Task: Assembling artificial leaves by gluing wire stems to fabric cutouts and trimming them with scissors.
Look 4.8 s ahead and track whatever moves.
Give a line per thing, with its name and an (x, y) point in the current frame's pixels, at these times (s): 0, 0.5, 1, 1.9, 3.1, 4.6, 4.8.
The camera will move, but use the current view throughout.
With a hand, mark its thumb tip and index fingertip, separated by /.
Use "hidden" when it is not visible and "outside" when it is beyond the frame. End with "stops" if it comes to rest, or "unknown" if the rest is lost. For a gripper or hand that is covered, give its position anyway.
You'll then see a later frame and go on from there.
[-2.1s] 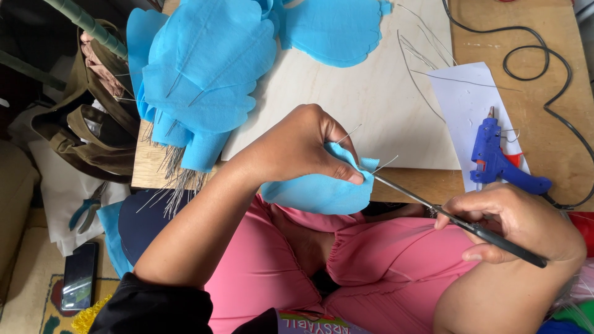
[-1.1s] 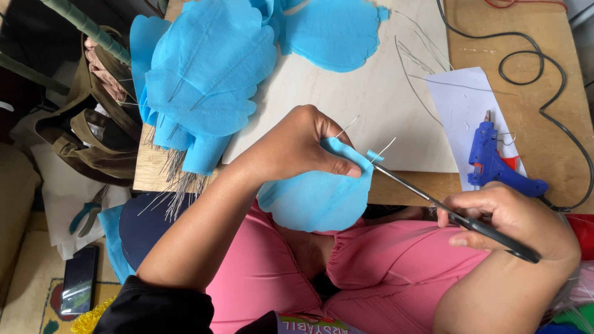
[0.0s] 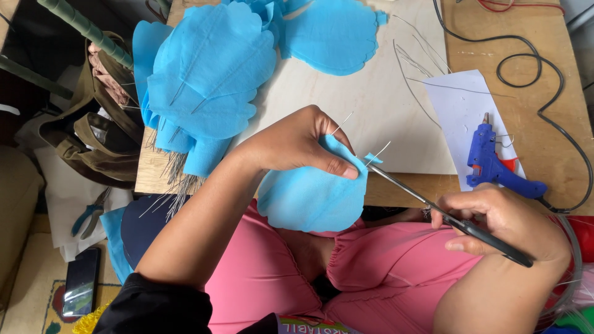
blue fabric leaf with wire stems: (316, 195) (320, 188) (342, 175) (417, 151) (319, 181) (308, 204) (300, 205)
black-handled scissors: (438, 211) (438, 210) (437, 209) (384, 209) (412, 185) stops
left hand: (352, 178)/(353, 163) (351, 166)/(353, 150) (344, 135)/(336, 110) (329, 127)/(281, 111) (321, 139)/(319, 117) (335, 151)/(334, 136) (333, 148)/(333, 134)
right hand: (452, 251)/(443, 233) (501, 254)/(482, 226) (574, 231)/(541, 206) (383, 259)/(370, 226) (395, 227)/(409, 185) (409, 221)/(423, 188) (410, 214)/(425, 186)

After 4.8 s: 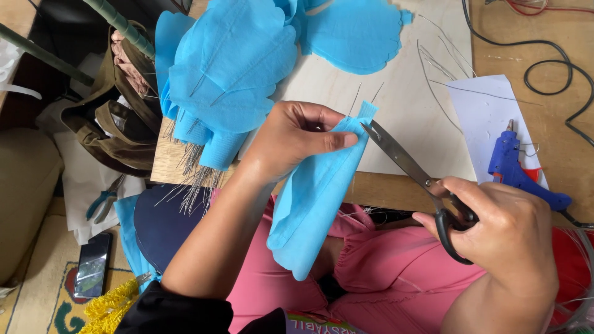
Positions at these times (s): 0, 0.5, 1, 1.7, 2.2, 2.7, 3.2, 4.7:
blue fabric leaf with wire stems: (314, 199) (316, 198) (309, 198) (306, 182) (287, 180) (151, 185) (191, 197) (283, 169)
black-handled scissors: (431, 186) (434, 183) (432, 181) (428, 150) (408, 137) stops
left hand: (350, 143)/(351, 128) (361, 146)/(361, 130) (359, 142)/(360, 128) (320, 139)/(321, 132) (283, 140)/(279, 134) (105, 151)/(98, 142) (170, 161)/(168, 151) (265, 124)/(266, 103)
right hand: (424, 215)/(442, 187) (427, 206)/(445, 186) (429, 200)/(446, 185) (422, 173)/(443, 162) (325, 197)/(332, 185) (376, 166)/(376, 164) (312, 135)/(310, 136) (299, 235)/(319, 150)

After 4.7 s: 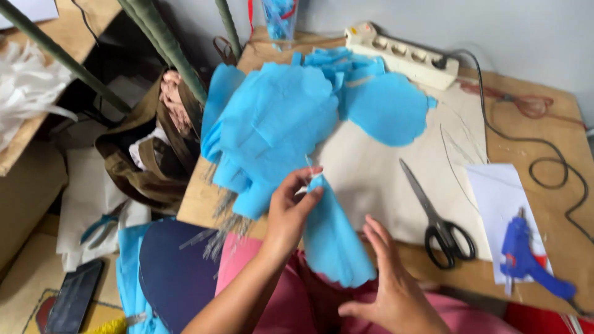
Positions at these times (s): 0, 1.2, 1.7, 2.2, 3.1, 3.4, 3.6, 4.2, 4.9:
blue fabric leaf with wire stems: (334, 237) (372, 250) (374, 265) (379, 247) (371, 235) (279, 88) (273, 103) (271, 109) (271, 109)
black-handled scissors: (435, 221) (435, 221) (435, 221) (435, 221) (435, 221) (435, 221) (435, 221) (464, 206) (541, 121)
left hand: (320, 193)/(321, 172) (337, 237)/(338, 203) (338, 251)/(339, 228) (324, 240)/(323, 237) (334, 242)/(330, 242) (259, 121)/(246, 107) (260, 127)/(237, 87) (377, 150)/(368, 110) (380, 129)/(384, 110)
right hand: (343, 303)/(370, 221) (417, 267)/(419, 234) (427, 256)/(419, 258) (434, 255)/(429, 256) (442, 250)/(437, 233) (450, 251)/(448, 226) (449, 254)/(455, 234) (445, 210)/(449, 192) (535, 135)/(530, 121)

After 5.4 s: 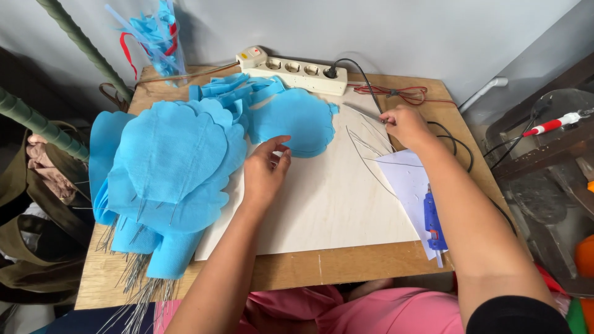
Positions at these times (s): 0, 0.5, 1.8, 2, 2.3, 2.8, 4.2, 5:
black-handled scissors: (379, 120) (400, 138) stops
left hand: (288, 156)/(289, 140) (285, 154)/(288, 141) (312, 161)/(318, 159) (317, 166)/(322, 162) (319, 164)/(324, 162) (325, 171)/(328, 176) (317, 167)/(321, 172) (328, 188)/(328, 184)
right hand: (388, 129)/(382, 121) (377, 154)/(376, 153) (342, 204)/(340, 200) (333, 201)/(332, 196) (338, 198)/(333, 197) (345, 194)/(338, 190) (350, 197)/(336, 192) (337, 204)/(332, 199)

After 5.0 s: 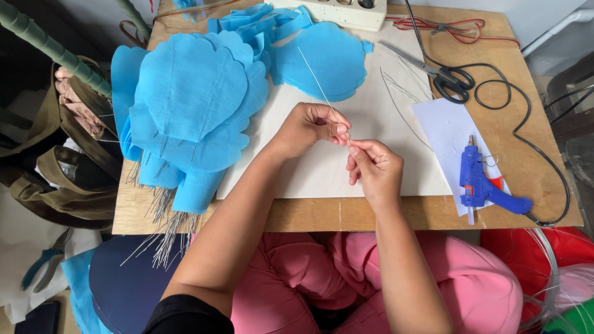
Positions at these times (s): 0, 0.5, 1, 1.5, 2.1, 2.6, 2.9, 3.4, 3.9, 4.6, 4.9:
thin wire stem: (328, 102) (322, 97) (325, 100) (327, 99) (327, 98) (324, 95) (322, 94) (324, 101) (314, 96) stops
left hand: (345, 130)/(345, 125) (338, 116)/(341, 113) (344, 125)/(344, 127) (344, 124)/(345, 128) (341, 120)/(342, 122) (346, 130)/(344, 123) (346, 132)/(345, 124) (343, 134)/(342, 130) (345, 133)/(344, 129) (345, 135)/(344, 129) (348, 140)/(351, 133)

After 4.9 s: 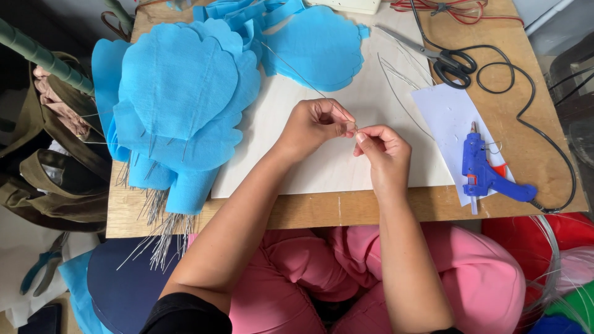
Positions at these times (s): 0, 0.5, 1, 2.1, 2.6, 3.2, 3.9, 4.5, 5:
thin wire stem: (314, 88) (314, 91) (316, 90) (312, 87) (313, 86) (334, 82) (351, 104) (338, 131) (336, 131)
left hand: (349, 129)/(352, 122) (349, 133)/(354, 126) (346, 126)/(349, 119) (350, 126)/(350, 118) (350, 123)/(348, 115) (352, 119)/(353, 112) (354, 129)/(356, 120) (338, 140)/(343, 138) (335, 142)/(340, 135)
right hand: (358, 135)/(358, 133) (358, 136)/(357, 136) (366, 133)/(360, 130) (358, 138)/(358, 135) (362, 135)/(358, 132) (359, 135)/(358, 138) (362, 159)/(356, 165) (360, 180)/(357, 175) (354, 184)/(353, 181)

